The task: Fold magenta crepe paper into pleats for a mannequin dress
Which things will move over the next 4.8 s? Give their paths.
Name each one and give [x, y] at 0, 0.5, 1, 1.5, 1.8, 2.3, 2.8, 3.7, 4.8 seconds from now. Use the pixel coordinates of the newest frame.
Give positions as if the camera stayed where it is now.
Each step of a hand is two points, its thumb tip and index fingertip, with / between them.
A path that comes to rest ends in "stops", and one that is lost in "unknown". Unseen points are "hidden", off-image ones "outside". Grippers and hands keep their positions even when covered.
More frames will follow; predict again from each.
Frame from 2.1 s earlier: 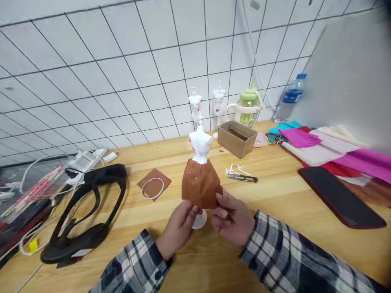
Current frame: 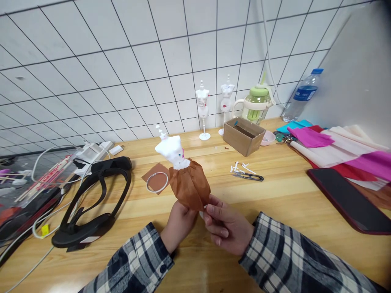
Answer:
white mini mannequin with brown skirt: [185, 173] [189, 174] [190, 165] [200, 168] [201, 170] [206, 172] [210, 173] [209, 172] [207, 168]
left hand: [199, 203]/[203, 206] [199, 202]/[202, 206] [189, 192]/[193, 187] [189, 193]/[193, 193] [189, 194]/[193, 196] [190, 196]/[193, 199] [193, 198]/[198, 202] [190, 194]/[194, 194] [191, 195]/[194, 194]
right hand: [206, 207]/[202, 204] [207, 200]/[205, 201] [207, 174]/[209, 151] [196, 174]/[186, 155] [184, 177]/[204, 131] [191, 167]/[201, 136] [199, 164]/[206, 129] [192, 171]/[184, 156] [206, 165]/[200, 131]

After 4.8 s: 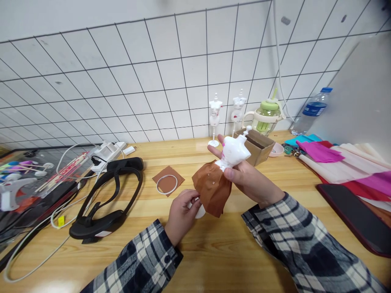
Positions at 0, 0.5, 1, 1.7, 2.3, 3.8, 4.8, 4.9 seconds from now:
white mini mannequin with brown skirt: [219, 174] [202, 171] [206, 178] [212, 175] [208, 169] [212, 168] [218, 173] [219, 171]
left hand: [200, 198]/[203, 198] [200, 198]/[196, 199] [202, 199]/[200, 195] [201, 200]/[200, 202] [196, 195]/[195, 194] [195, 191]/[194, 193] [185, 185]/[196, 182] [195, 189]/[198, 183]
right hand: [223, 170]/[216, 139] [217, 166]/[209, 150] [197, 181]/[198, 167] unknown

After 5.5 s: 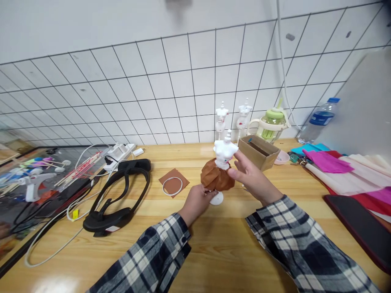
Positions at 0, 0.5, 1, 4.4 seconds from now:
white mini mannequin with brown skirt: [221, 168] [211, 151] stops
left hand: [217, 191]/[218, 192] [212, 172]/[212, 174] [210, 176]/[209, 175] unknown
right hand: [228, 167]/[224, 148] [223, 184]/[218, 181] [223, 189]/[217, 186] unknown

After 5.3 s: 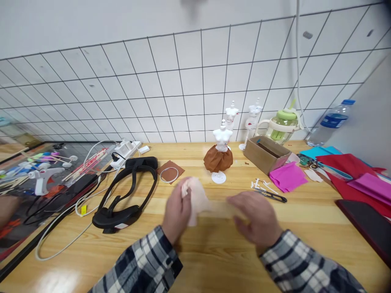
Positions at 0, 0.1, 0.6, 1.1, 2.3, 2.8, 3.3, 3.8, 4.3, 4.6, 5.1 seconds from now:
magenta crepe paper piece: [288, 177] [288, 173] [287, 176] [221, 197] [214, 221] [216, 218] [216, 220] [211, 212] [214, 209] [217, 208] [219, 215]
pale pink crepe paper: [197, 199] [178, 183] [173, 174] [173, 169] stops
black thread snips: [271, 195] [271, 195] [271, 195] [271, 195] [277, 185] [258, 189] [279, 182] [248, 194] [260, 190] stops
left hand: [188, 191]/[190, 177] [177, 181]/[170, 167] [183, 189]/[180, 180] [218, 220]/[227, 203] [216, 214]/[218, 213] [214, 214]/[217, 214] [214, 213]/[218, 210] [210, 201]/[211, 199] [217, 208]/[218, 208] [211, 204]/[212, 206] [220, 214]/[216, 200]
right hand: [239, 213]/[231, 198] [271, 186]/[267, 179] [297, 181]/[296, 182] [238, 209]/[235, 210] [282, 185]/[278, 184] [254, 186]/[252, 186] [276, 177]/[273, 178] [250, 196]/[248, 198] [215, 234]/[216, 206] [256, 188]/[254, 192] [223, 221]/[220, 204]

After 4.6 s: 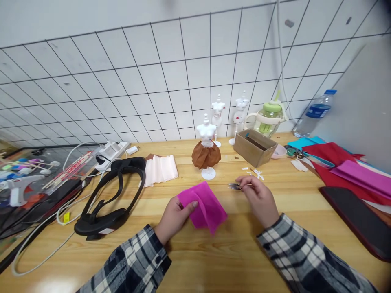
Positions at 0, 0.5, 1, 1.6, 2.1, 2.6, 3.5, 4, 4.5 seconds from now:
magenta crepe paper piece: [204, 207] [206, 214] [206, 217] [217, 237] [203, 213] [201, 208] [197, 219] [203, 223] [203, 221]
black thread snips: [236, 186] [236, 186] [236, 186] [236, 186] [238, 185] [242, 191] [225, 210] [230, 207] [228, 201]
left hand: [199, 203]/[200, 205] [208, 212]/[204, 198] [202, 209]/[200, 199] [206, 225]/[218, 210] [196, 213]/[203, 198] [193, 225]/[203, 201] [190, 195]/[195, 195] [186, 204]/[200, 198] [194, 219]/[203, 200]
right hand: [242, 184]/[241, 187] [210, 219]/[208, 202] [223, 202]/[214, 206] [220, 186]/[218, 190] [242, 187]/[240, 186] [243, 189]/[245, 200] [224, 205]/[228, 220] [218, 213]/[232, 216] [232, 195]/[239, 206]

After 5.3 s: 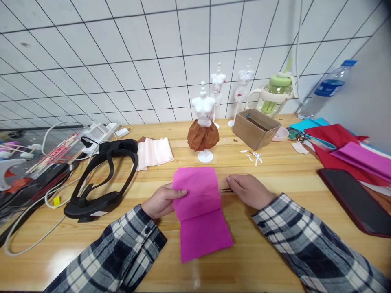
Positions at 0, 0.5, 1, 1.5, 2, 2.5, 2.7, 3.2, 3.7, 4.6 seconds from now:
left hand: [189, 193]/[198, 185] [189, 196]/[200, 187] [189, 206]/[203, 187] [188, 210]/[204, 187] [191, 212]/[205, 192] [192, 211]/[205, 192] [192, 208]/[204, 190] [192, 209]/[205, 192] stops

